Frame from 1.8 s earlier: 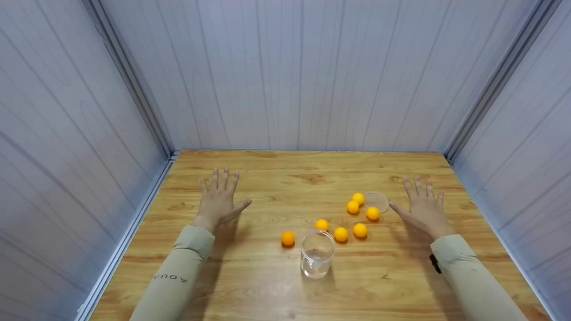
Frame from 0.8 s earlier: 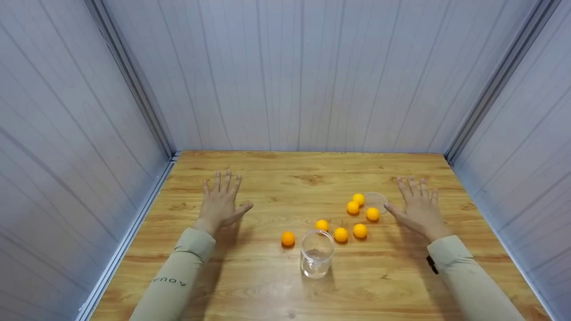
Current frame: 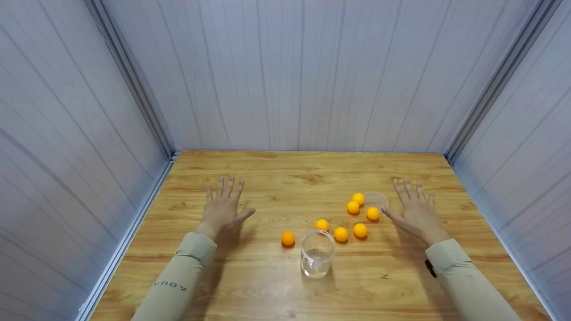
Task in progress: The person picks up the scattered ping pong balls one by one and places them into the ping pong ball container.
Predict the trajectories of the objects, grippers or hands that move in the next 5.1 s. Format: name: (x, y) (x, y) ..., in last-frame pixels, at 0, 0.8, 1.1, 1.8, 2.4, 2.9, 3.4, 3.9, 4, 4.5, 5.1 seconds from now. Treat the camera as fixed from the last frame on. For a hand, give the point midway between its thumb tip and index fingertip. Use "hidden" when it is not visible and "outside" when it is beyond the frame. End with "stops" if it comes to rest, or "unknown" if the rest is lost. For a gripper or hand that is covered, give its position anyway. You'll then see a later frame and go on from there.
left hand: (246, 193) (248, 195) (251, 195) (256, 198) (258, 202) (258, 203) (261, 204) (263, 205) (263, 206) (265, 207) (267, 210)

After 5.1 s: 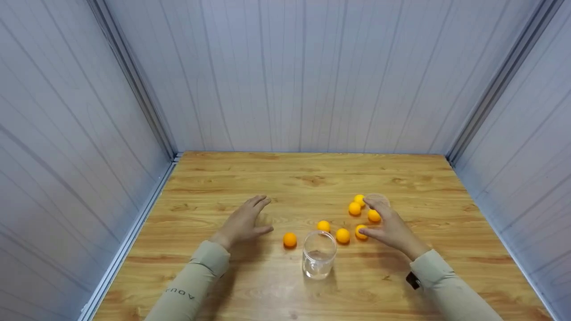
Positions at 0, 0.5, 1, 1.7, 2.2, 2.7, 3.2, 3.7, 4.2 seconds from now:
left hand: (269, 212) (271, 214) (274, 218) (277, 221) (278, 223) (280, 225) (283, 227) (284, 230) (286, 231)
right hand: (358, 212) (355, 215) (352, 218) (347, 223) (343, 227) (341, 231) (337, 235) (332, 238) (327, 240)

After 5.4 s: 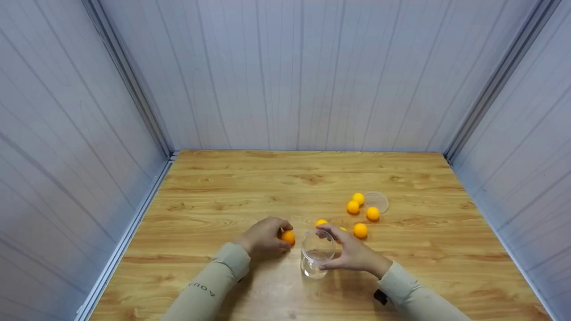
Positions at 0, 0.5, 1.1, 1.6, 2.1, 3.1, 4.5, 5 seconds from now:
orange ping pong ball: (288, 237) (287, 235) (287, 224) (292, 220) (302, 223) (315, 241) (322, 263) (322, 263)
left hand: (289, 239) (288, 237) (288, 224) (293, 221) (302, 224) (315, 241) stops

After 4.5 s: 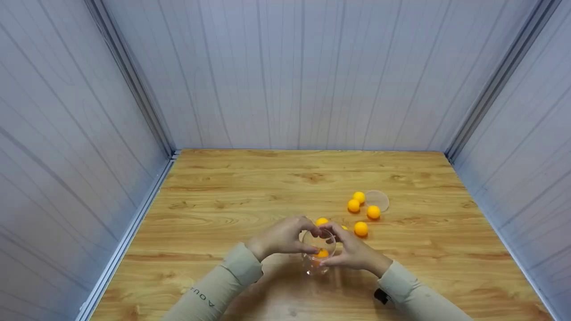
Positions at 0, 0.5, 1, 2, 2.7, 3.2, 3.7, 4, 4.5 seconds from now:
right hand: (315, 245) (316, 245) (315, 243) (336, 226) (353, 219) (361, 219) (360, 221) (358, 224) (356, 223)

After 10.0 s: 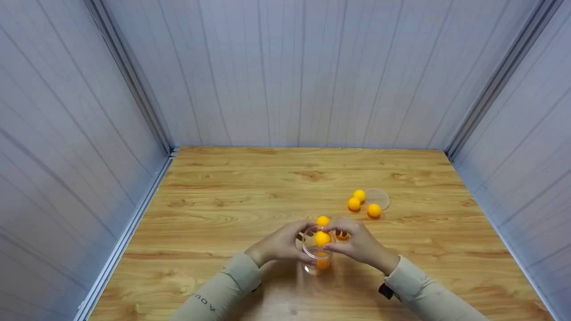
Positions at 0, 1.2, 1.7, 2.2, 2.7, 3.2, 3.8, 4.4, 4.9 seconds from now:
orange ping pong ball: (322, 239) (312, 249) stops
right hand: (319, 237) (318, 240) (324, 232) (328, 227) (332, 224) (337, 222) (339, 224) stops

